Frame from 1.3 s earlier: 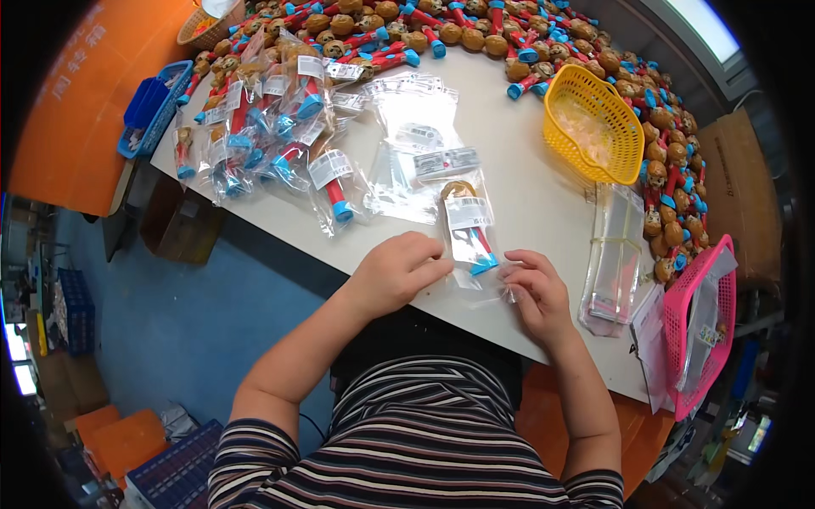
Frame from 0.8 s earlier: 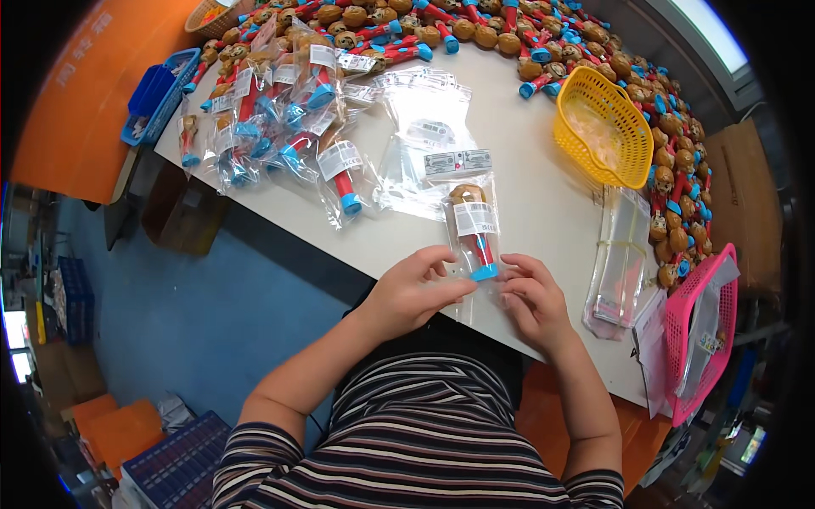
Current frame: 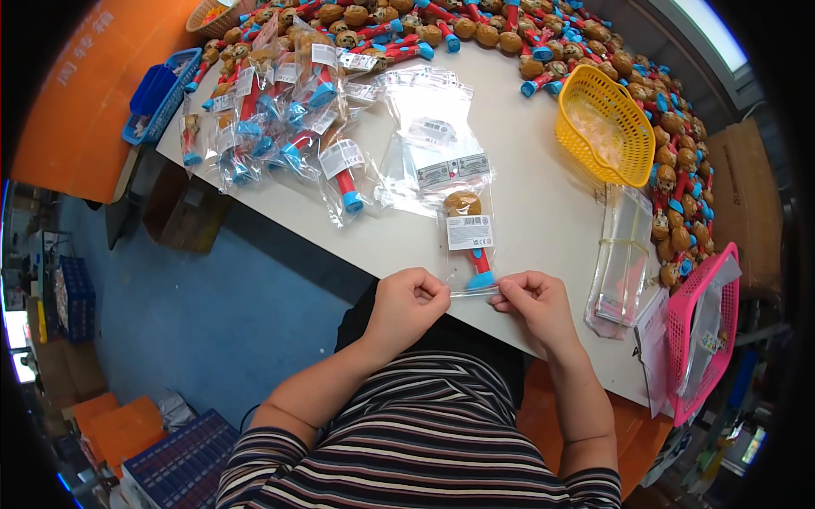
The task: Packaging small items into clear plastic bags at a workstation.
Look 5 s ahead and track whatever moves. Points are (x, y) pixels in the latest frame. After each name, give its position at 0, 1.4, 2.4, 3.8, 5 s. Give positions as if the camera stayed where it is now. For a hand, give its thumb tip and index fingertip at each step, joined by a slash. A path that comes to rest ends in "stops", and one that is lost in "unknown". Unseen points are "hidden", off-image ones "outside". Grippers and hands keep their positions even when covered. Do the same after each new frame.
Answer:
bagged toy with brown head: (469, 233) (459, 243) (485, 250) (495, 255) (491, 243)
left hand: (445, 292)/(442, 293) (453, 220)/(464, 202) (415, 186)/(453, 178) (449, 211)/(471, 193) (498, 207)/(466, 183)
right hand: (505, 281)/(497, 285) (521, 292)/(514, 286) (524, 297)/(498, 279) (476, 328)/(483, 299) (541, 329)/(533, 272)

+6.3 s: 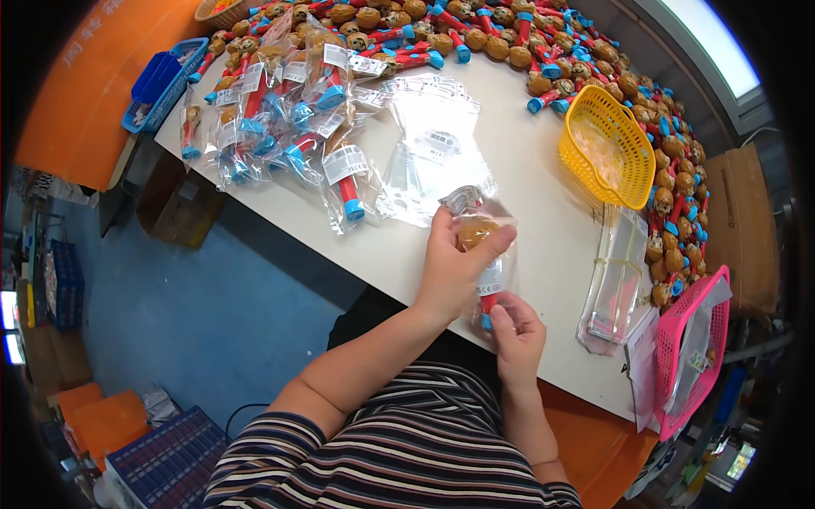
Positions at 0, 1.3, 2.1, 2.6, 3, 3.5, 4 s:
bagged toy with brown head: (485, 265) (486, 249) (484, 260) (455, 239) (387, 237) (204, 116) (230, 69)
left hand: (508, 232)/(480, 210) (449, 200)/(468, 209) (456, 209)/(452, 211) (409, 202)/(375, 154) (406, 250)/(371, 203) (231, 127)/(190, 109) (319, 91)/(306, 62)
right hand: (490, 310)/(488, 291) (487, 304)/(489, 283) (464, 324)/(480, 295) (451, 321)/(455, 275) (452, 280)/(463, 244) (497, 287)/(503, 256) (479, 293)/(472, 287)

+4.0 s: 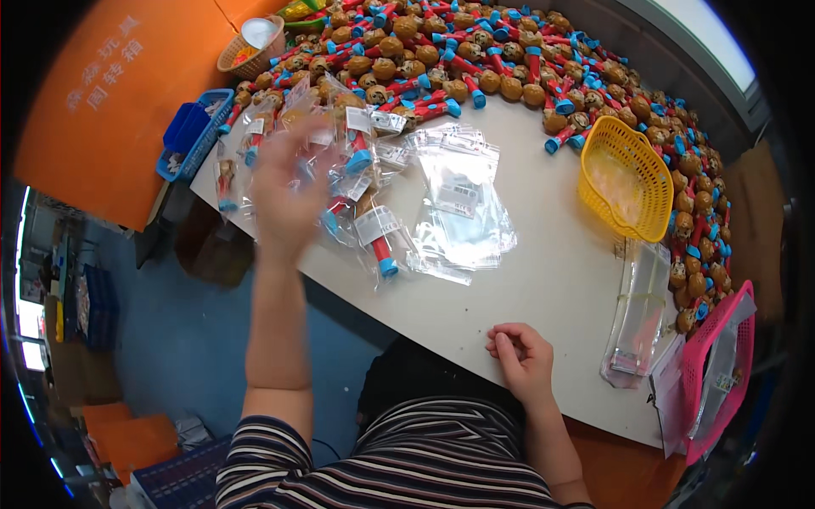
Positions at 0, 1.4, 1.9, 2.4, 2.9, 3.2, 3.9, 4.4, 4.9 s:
red and blue toy with brown head: (565, 135) (565, 135) (536, 158) (535, 282) (540, 285) (527, 296) (538, 288) (524, 309) (511, 294)
clear plastic bag with label: (456, 197) (446, 202) (449, 215) (448, 211) (451, 220) (474, 201) (492, 208) (484, 234) (477, 230)
left hand: (336, 158)/(321, 130) (471, 252)/(470, 246) (487, 269)/(487, 263) (494, 254)/(492, 249) (506, 258)/(504, 253) (516, 257)/(515, 253) (521, 275)/(522, 266) (518, 296)/(523, 289) (505, 294)/(504, 282)
right hand: (501, 337)/(495, 331) (507, 207)/(510, 214) (538, 170)/(546, 165) (557, 298)/(553, 285) (567, 301)/(548, 290) (532, 318)/(535, 294) (555, 306)/(537, 291) (524, 325)/(528, 306) (521, 339)/(529, 322)

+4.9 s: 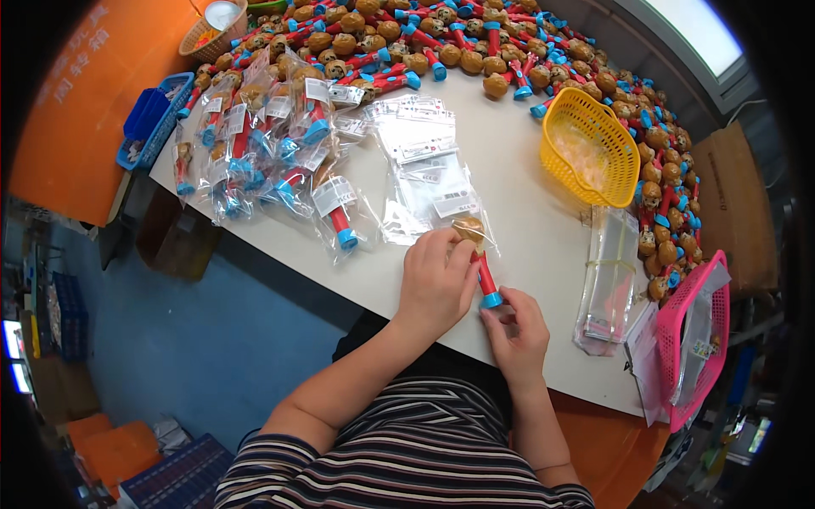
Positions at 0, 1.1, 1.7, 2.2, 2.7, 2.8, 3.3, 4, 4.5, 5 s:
red and blue toy with brown head: (480, 261) (471, 256) (456, 224) (458, 217) (458, 219) (459, 219) (465, 216) (465, 213) (476, 214) (472, 229)
clear plastic bag with label: (443, 193) (458, 217) (451, 212) (456, 211) (457, 211) (458, 211) (465, 208) (462, 205) (468, 207) (471, 227)
thin clear adhesive backing strip: hidden hidden hidden hidden hidden hidden (452, 286) (441, 287) (579, 140) (580, 142)
left hand: (474, 262)/(473, 248) (473, 289)/(478, 275) (468, 292)/(474, 279) (461, 294)/(464, 279) (486, 300)/(485, 287) (486, 299)/(485, 289) (421, 305)/(413, 299) (404, 289)/(401, 282) (575, 119)/(569, 111) (566, 136)/(578, 123)
right hand: (492, 309)/(500, 291) (489, 303)/(512, 266) (478, 274)/(493, 241) (488, 276)/(492, 265) (492, 277)/(485, 282) (492, 277)/(485, 282) (504, 267)/(499, 276) (499, 270)/(496, 278) (493, 270)/(489, 277) (486, 272)/(487, 274)

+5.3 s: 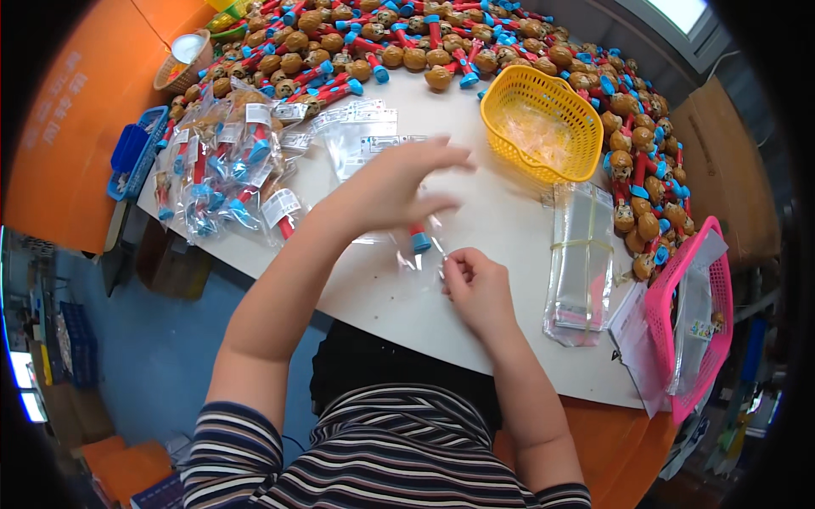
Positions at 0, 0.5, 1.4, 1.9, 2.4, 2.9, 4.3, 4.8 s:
red and blue toy with brown head: (416, 232) (406, 209) (413, 237) (414, 244) (411, 249) (409, 251) (414, 255) (416, 256)
clear plastic bag with label: (423, 238) (404, 203) (412, 228) (414, 235) (410, 242) (409, 243) (414, 249) (416, 250)
left hand: (448, 202)/(473, 162) (406, 284)/(410, 277) (389, 308)/(385, 295) (380, 303)/(379, 296) (384, 301)/(391, 304) (383, 306)/(389, 308) (382, 323)/(383, 315) (382, 312)/(380, 315)
right hand: (446, 263)/(446, 265) (456, 268)/(457, 261) (444, 306)/(441, 305) (447, 306)/(451, 303) (443, 280)/(440, 289) (438, 289)/(442, 292) (452, 310)/(451, 305) (446, 301)/(448, 306)

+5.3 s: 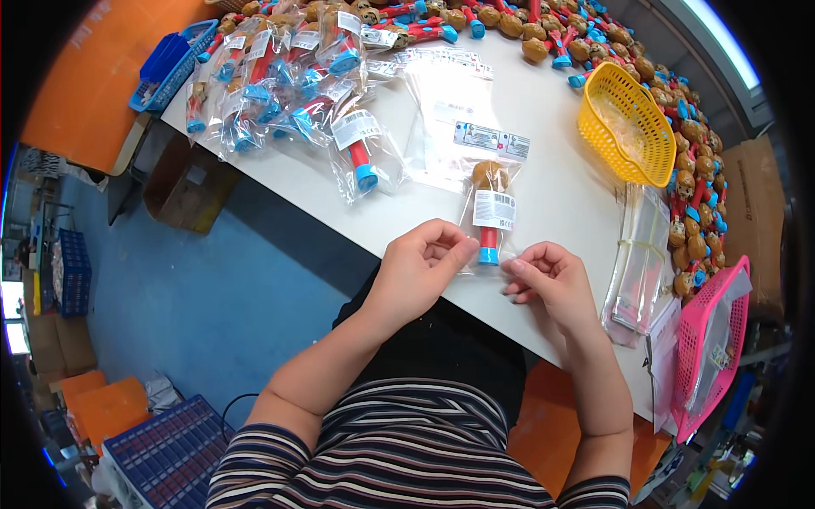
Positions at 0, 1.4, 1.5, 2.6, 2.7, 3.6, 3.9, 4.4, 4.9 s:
red and blue toy with brown head: (490, 214) (240, 43) (212, 21) (246, 25) stops
clear plastic bag with label: (493, 206) (240, 32) (211, 14) (252, 17) stops
red and blue toy with brown head: (539, 48) (539, 48) (539, 48) (539, 48) (539, 48) (535, 56) (496, 64) (563, 227) (560, 239)
clear plastic bag with label: hidden (457, 112) (457, 112) (475, 125) (479, 127) (464, 133) (482, 134) (479, 137) (493, 135)
left hand: (468, 258)/(463, 244) (252, 53)/(223, 29) (219, 26)/(193, 16) (512, 190)/(511, 180) (512, 196)/(508, 178) (483, 197)/(487, 189) (482, 192)/(482, 185) (514, 197)/(509, 190) (532, 207)/(523, 206)
right hand: (517, 262)/(518, 262) (524, 273)/(521, 270) (522, 272)/(520, 270) (522, 166)/(497, 175) (519, 166)/(501, 176) (537, 65)/(536, 54) (508, 81)/(506, 63) (580, 240)/(565, 235) (559, 248)/(565, 236)

